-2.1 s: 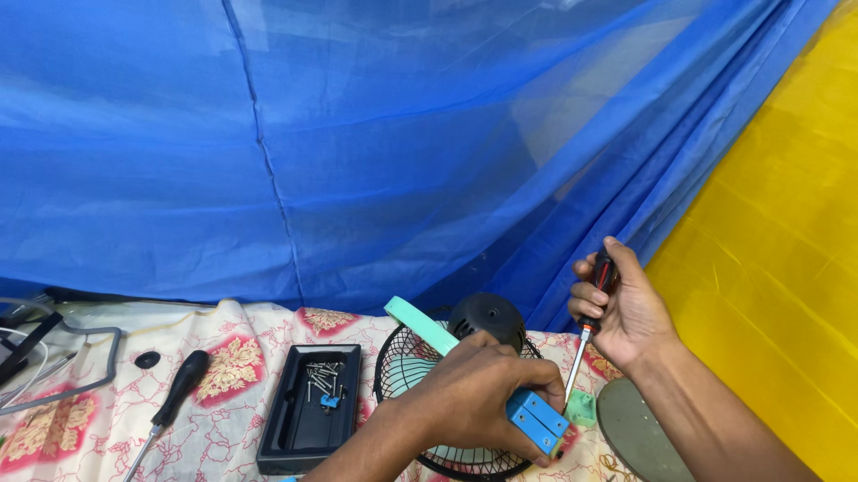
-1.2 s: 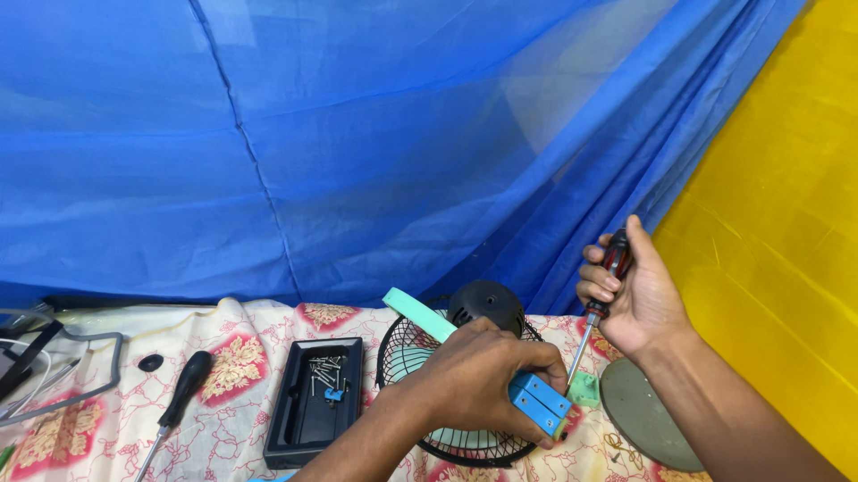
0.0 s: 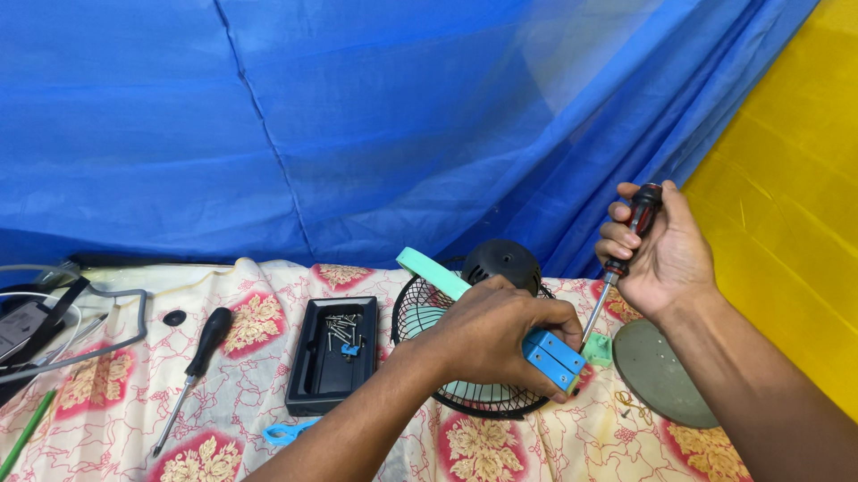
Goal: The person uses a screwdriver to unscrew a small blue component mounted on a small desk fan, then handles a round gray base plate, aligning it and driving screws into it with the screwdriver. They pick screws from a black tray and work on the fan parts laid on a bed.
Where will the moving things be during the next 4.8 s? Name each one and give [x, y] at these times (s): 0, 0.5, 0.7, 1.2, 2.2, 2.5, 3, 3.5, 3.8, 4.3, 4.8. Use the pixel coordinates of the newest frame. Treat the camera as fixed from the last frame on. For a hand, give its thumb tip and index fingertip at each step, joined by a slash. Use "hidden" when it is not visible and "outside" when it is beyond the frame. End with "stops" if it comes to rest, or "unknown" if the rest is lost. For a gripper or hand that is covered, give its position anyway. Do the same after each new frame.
red and black screwdriver: [615, 270] [605, 275] [613, 275] [608, 286] [642, 262] [639, 261] [635, 258] [618, 246] [624, 234] [589, 273] [591, 258]
small black and mint desk fan with blue mount: [479, 325] [470, 330] [483, 331] [478, 344] [511, 314] [512, 318] [507, 314] [494, 298] [493, 291] [453, 336] [452, 323]
left hand: [563, 406]/[564, 353] [548, 410]/[554, 351] [564, 405]/[564, 353] [556, 425]/[556, 368] [598, 389]/[593, 336] [602, 388]/[599, 333] [593, 384]/[595, 340] [574, 364]/[577, 324] [575, 349]/[581, 310] [535, 402]/[545, 351] [538, 367]/[547, 315]
right hand: [672, 176]/[629, 191] [657, 203]/[615, 210] [658, 200]/[622, 210] [650, 207]/[612, 209] [694, 165]/[670, 193] [688, 183]/[661, 194] [683, 179]/[650, 188] [654, 163]/[623, 168] [653, 151]/[640, 167] [628, 180]/[610, 202] [640, 177]/[602, 201]

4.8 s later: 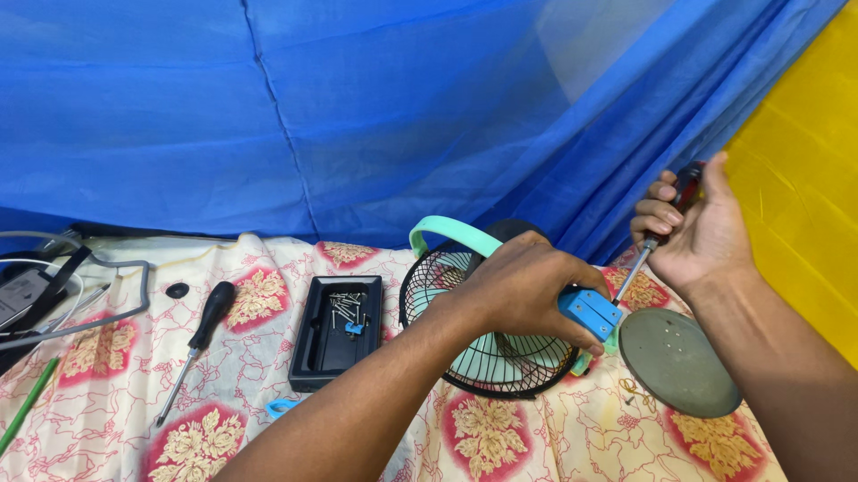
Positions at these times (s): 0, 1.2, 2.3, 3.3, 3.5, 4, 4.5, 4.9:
red and black screwdriver: [653, 238] [686, 235] [697, 226] [713, 209] [712, 206] [714, 208] [716, 202] [693, 195]
small black and mint desk fan with blue mount: [489, 307] [524, 299] [528, 285] [546, 262] [555, 254] [551, 270] [546, 270] [524, 259]
left hand: [595, 362]/[604, 302] [634, 352]/[634, 300] [643, 338]/[641, 284] [663, 296]/[654, 253] [672, 286]/[658, 251] [676, 309]/[663, 268] [665, 310]/[658, 266] [638, 298]/[634, 257]
right hand: [725, 142]/[673, 171] [732, 166]/[719, 184] [741, 136]/[738, 153] [758, 125]/[744, 143] [773, 148]/[728, 135] [774, 114]/[751, 139] [779, 104]/[758, 133] [774, 110]/[736, 124]

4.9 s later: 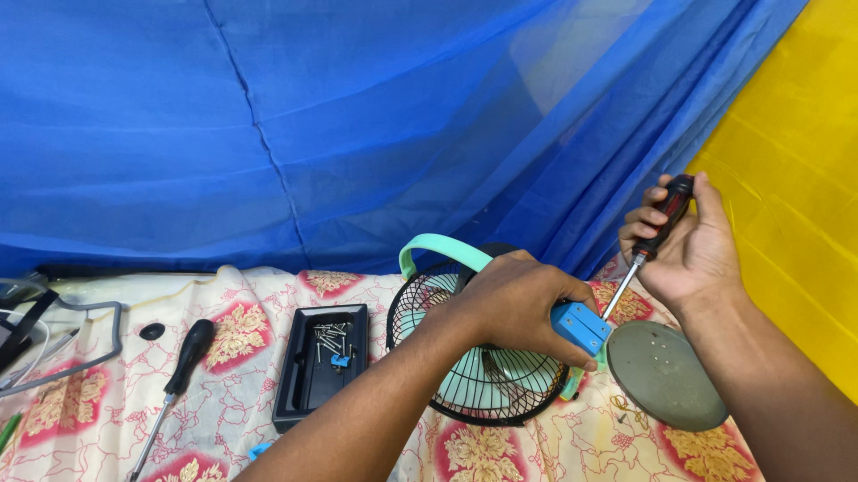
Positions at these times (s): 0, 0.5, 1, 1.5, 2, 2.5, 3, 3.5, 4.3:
red and black screwdriver: [643, 250] [619, 238] [598, 249] [575, 277] [575, 267] [585, 269] [578, 256] [582, 260] [596, 277]
small black and mint desk fan with blue mount: [479, 331] [455, 314] [434, 328] [397, 350] [398, 346] [407, 350] [398, 340] [402, 337] [411, 356]
left hand: [588, 373]/[585, 325] [557, 352]/[558, 311] [536, 370]/[540, 323] [491, 396]/[498, 346] [491, 387]/[495, 339] [503, 393]/[508, 345] [492, 377]/[498, 333] [496, 373]/[501, 326] [511, 397]/[513, 347]
right hand: [709, 172]/[676, 184] [668, 168]/[641, 168] [640, 173]/[609, 174] [638, 194]/[590, 212] [616, 185]/[602, 204] [615, 188]/[611, 205] [612, 188]/[602, 205] [634, 199]/[599, 201] [637, 202]/[634, 216]

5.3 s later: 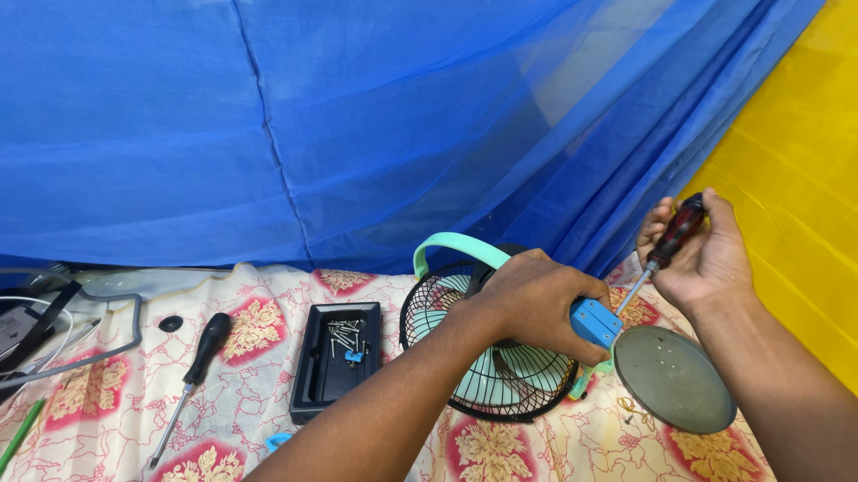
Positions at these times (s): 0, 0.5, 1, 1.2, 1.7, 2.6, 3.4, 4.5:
red and black screwdriver: [657, 260] [645, 252] [605, 245] [596, 250] [636, 270] [623, 376] hidden [593, 451]
small black and mint desk fan with blue mount: [492, 328] [486, 321] [462, 307] [459, 307] [468, 314] [476, 321] [478, 331] [476, 334]
left hand: [599, 365]/[595, 321] [592, 357]/[590, 313] [556, 331]/[556, 293] [550, 334]/[548, 298] [573, 333]/[576, 287] [595, 304]/[593, 294] [580, 323]/[598, 301] [429, 282]/[426, 276]
right hand: [712, 200]/[685, 212] [698, 193]/[670, 197] [656, 206]/[620, 198] [637, 199]/[615, 210] [682, 213]/[659, 241] [580, 333]/[582, 332] [568, 380]/[585, 356] [514, 293]/[535, 274]

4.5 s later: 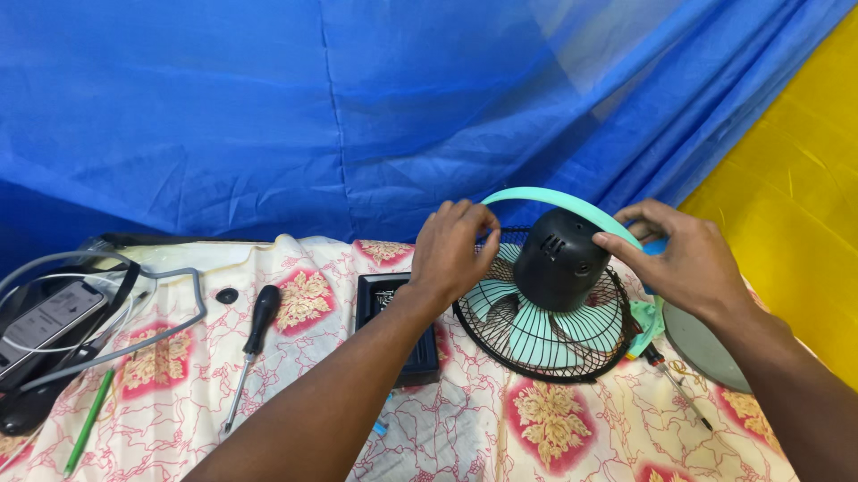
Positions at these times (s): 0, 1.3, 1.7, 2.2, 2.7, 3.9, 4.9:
small black and mint desk fan with blue mount: [550, 288] [546, 301] [540, 311] [541, 319] [540, 324] [550, 345] [549, 352]
left hand: [494, 233]/[490, 227] [399, 296]/[396, 292] [407, 318]/[410, 319] [406, 316]/[411, 299] [475, 287]/[471, 279] [678, 314]/[699, 294] [671, 368]/[694, 306]
right hand: [596, 242]/[616, 222] [576, 254]/[616, 244] [582, 253]/[615, 251] [679, 207]/[631, 249] [667, 222]/[636, 237] [726, 283]/[708, 279] [716, 322]/[699, 310]

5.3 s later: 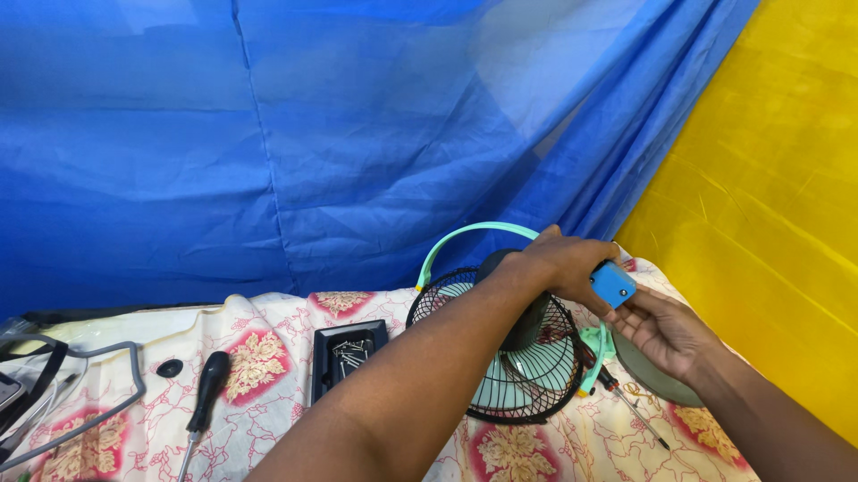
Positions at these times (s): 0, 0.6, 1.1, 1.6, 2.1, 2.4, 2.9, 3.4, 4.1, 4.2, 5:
left hand: [605, 326]/[614, 271] [608, 325]/[616, 270] [608, 329]/[616, 270] [596, 335]/[611, 278] [598, 337]/[608, 282] [589, 335]/[604, 283] [583, 330]/[604, 284] [587, 321]/[608, 272] [590, 315]/[609, 267] [589, 313]/[608, 265] [598, 318]/[609, 267]
right hand: [632, 288]/[620, 284] [637, 287]/[625, 284] [638, 295]/[630, 288] [623, 303]/[621, 298] [626, 303]/[608, 295] [611, 298]/[602, 303] [614, 304]/[605, 298] [625, 304]/[612, 298] [615, 317]/[604, 296] [609, 316]/[600, 297] [608, 313]/[601, 299]

